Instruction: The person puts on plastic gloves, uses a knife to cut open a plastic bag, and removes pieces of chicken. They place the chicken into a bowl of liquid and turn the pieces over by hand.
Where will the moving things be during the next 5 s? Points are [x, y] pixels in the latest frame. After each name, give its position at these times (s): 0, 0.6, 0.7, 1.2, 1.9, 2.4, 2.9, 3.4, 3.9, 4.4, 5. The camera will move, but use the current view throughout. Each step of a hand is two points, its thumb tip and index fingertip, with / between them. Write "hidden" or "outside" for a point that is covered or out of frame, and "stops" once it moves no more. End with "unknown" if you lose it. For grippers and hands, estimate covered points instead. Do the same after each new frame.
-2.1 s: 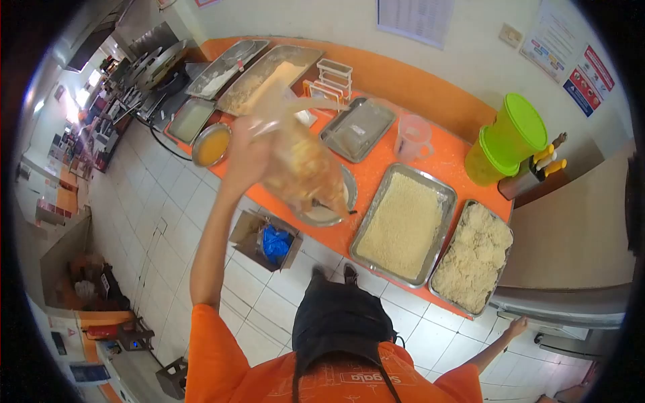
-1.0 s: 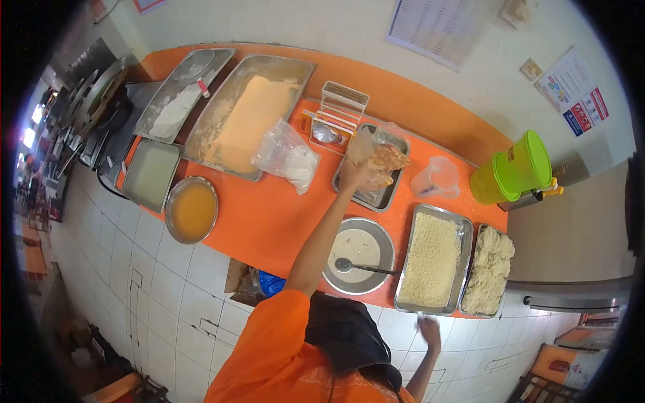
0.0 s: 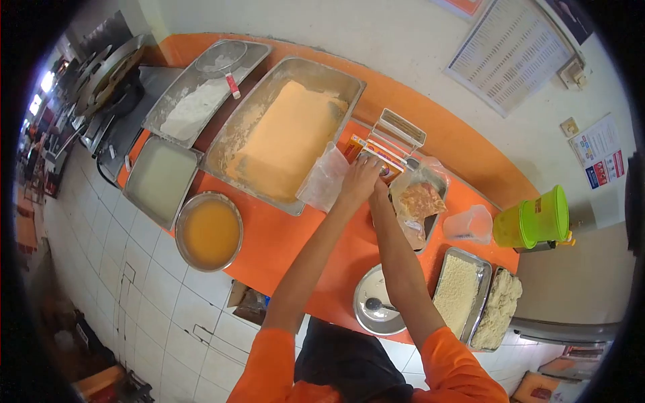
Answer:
left hand: [373, 172]/[377, 162] [382, 161]/[385, 146] [383, 161]/[378, 150] [382, 176]/[382, 161] [390, 220]/[396, 213] [416, 250]/[428, 232] [395, 251]/[398, 245] [399, 260]/[412, 255] [392, 270]/[399, 264] [397, 276]/[403, 273] [424, 296]/[418, 291]
right hand: [365, 168]/[368, 168] [388, 179]/[389, 175] [394, 182]/[392, 176] [431, 203]/[436, 197] [421, 261]/[425, 254] [411, 259]/[420, 251] [433, 258]/[431, 250] [415, 282]/[421, 268] [414, 289]/[417, 278] [422, 291]/[423, 286] [390, 315]/[382, 304]

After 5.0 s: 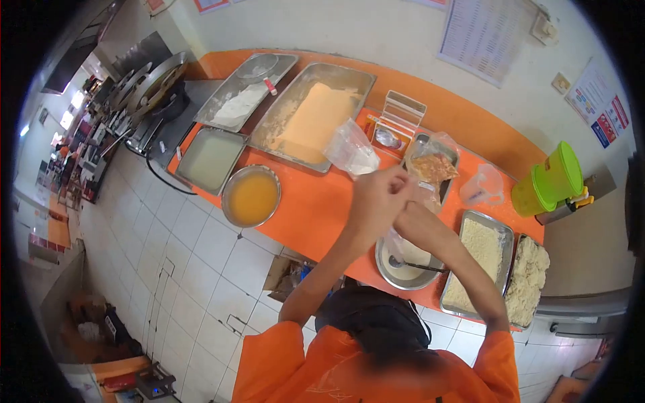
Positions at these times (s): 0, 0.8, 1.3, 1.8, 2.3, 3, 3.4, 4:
left hand: [411, 183]/[406, 181] [424, 198]/[422, 183] [425, 208]/[425, 198] [427, 213]/[425, 205] [428, 214]/[428, 206] [448, 245]/[452, 234] [443, 201]/[438, 190] [435, 203]/[432, 189]
right hand: [391, 216]/[384, 206] [444, 175]/[432, 163] [450, 183]/[437, 169] [467, 181]/[435, 166] [470, 179]/[451, 161] [492, 172]/[472, 151] [487, 155]/[469, 141] [476, 134]/[456, 123]

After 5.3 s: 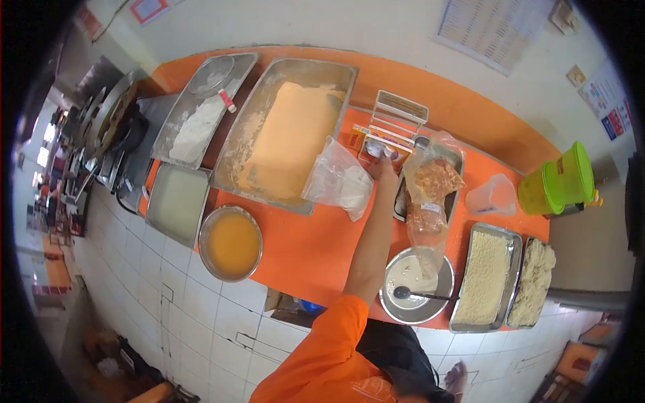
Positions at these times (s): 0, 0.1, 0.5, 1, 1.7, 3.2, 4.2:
left hand: [378, 150]/[382, 153] [380, 152]/[384, 152] [380, 149]/[383, 151] [374, 151]/[379, 151] [379, 160]/[374, 154] [363, 221]/[361, 214] [380, 286]/[361, 265]
right hand: [464, 360]/[458, 368] [443, 377]/[438, 380] [430, 378]/[429, 376] [478, 334]/[474, 338] [399, 158]/[395, 158] [389, 158]/[391, 157] [412, 263]/[408, 262]

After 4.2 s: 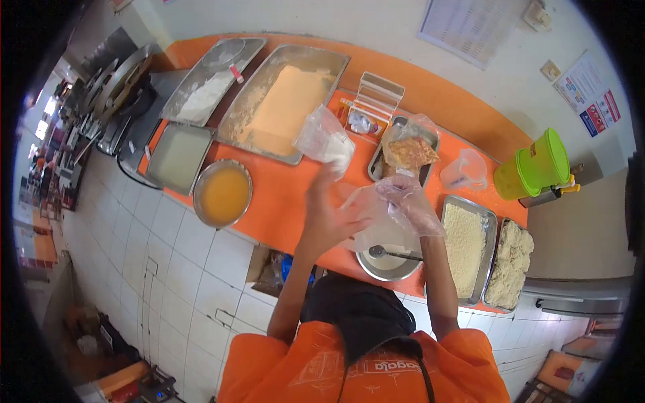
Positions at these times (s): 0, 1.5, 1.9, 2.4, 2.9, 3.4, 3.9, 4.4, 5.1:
left hand: [350, 201]/[334, 176] [338, 228]/[347, 223] [345, 232]/[351, 231] [353, 244]/[350, 242] [331, 239]/[323, 234] [332, 248]/[335, 235] [345, 244]/[329, 221] [369, 303]/[344, 258] [338, 237]/[364, 206]
right hand: [380, 191]/[377, 192] [370, 230]/[364, 219] [354, 247]/[353, 236] [357, 245]/[357, 240] [378, 230]/[376, 230] [357, 244]/[357, 243] [366, 251]/[366, 246] [370, 315]/[369, 319] [368, 289]/[369, 282]

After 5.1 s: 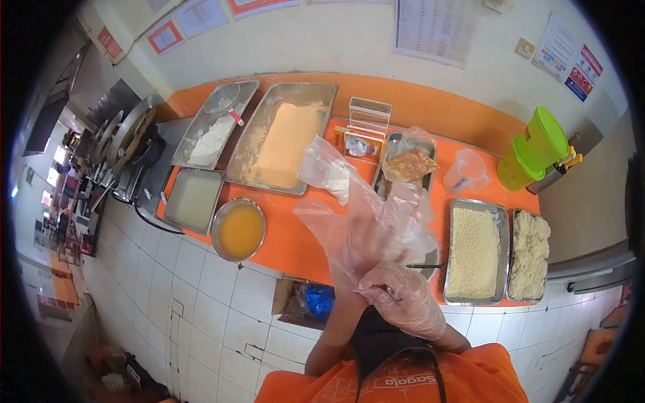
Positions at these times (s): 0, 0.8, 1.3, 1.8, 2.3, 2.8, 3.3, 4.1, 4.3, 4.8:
left hand: [335, 249]/[357, 219] [324, 211]/[356, 172] [317, 210]/[358, 165] [308, 195]/[323, 158] [326, 193]/[335, 153] [315, 188]/[309, 159] [241, 227]/[256, 158] unknown
right hand: [369, 292]/[367, 286] [366, 296]/[361, 289] [369, 293]/[369, 282] [378, 285]/[382, 278] [387, 268]/[397, 260] [363, 277]/[365, 270] [352, 269]/[361, 261] [342, 257]/[345, 239] [337, 254]/[345, 235] [335, 264]/[338, 250]

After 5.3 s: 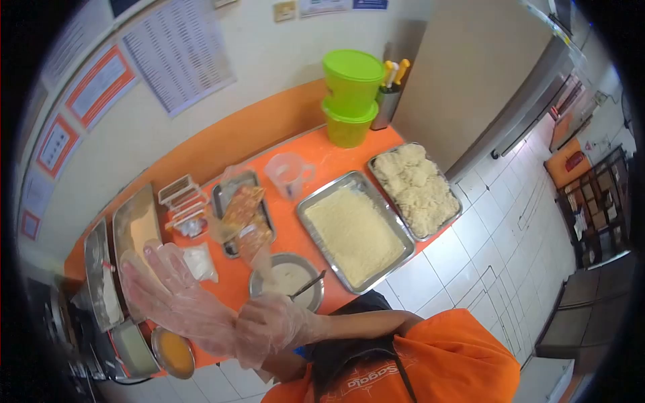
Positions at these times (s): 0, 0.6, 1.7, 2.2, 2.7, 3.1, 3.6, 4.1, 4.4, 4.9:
yellow-handled knife: [401, 72] [401, 72] [428, 50] [458, 61] [347, 119] [264, 200] [312, 255] [321, 275] [311, 276] [259, 267]
right hand: [252, 335]/[242, 324] [410, 87]/[410, 78] [426, 33]/[418, 27] [471, 49]/[468, 40] [348, 104]/[348, 100] [285, 195]/[289, 191] [322, 283]/[333, 286] [331, 302]/[341, 303] [320, 307]/[327, 310] [264, 286]/[270, 294]

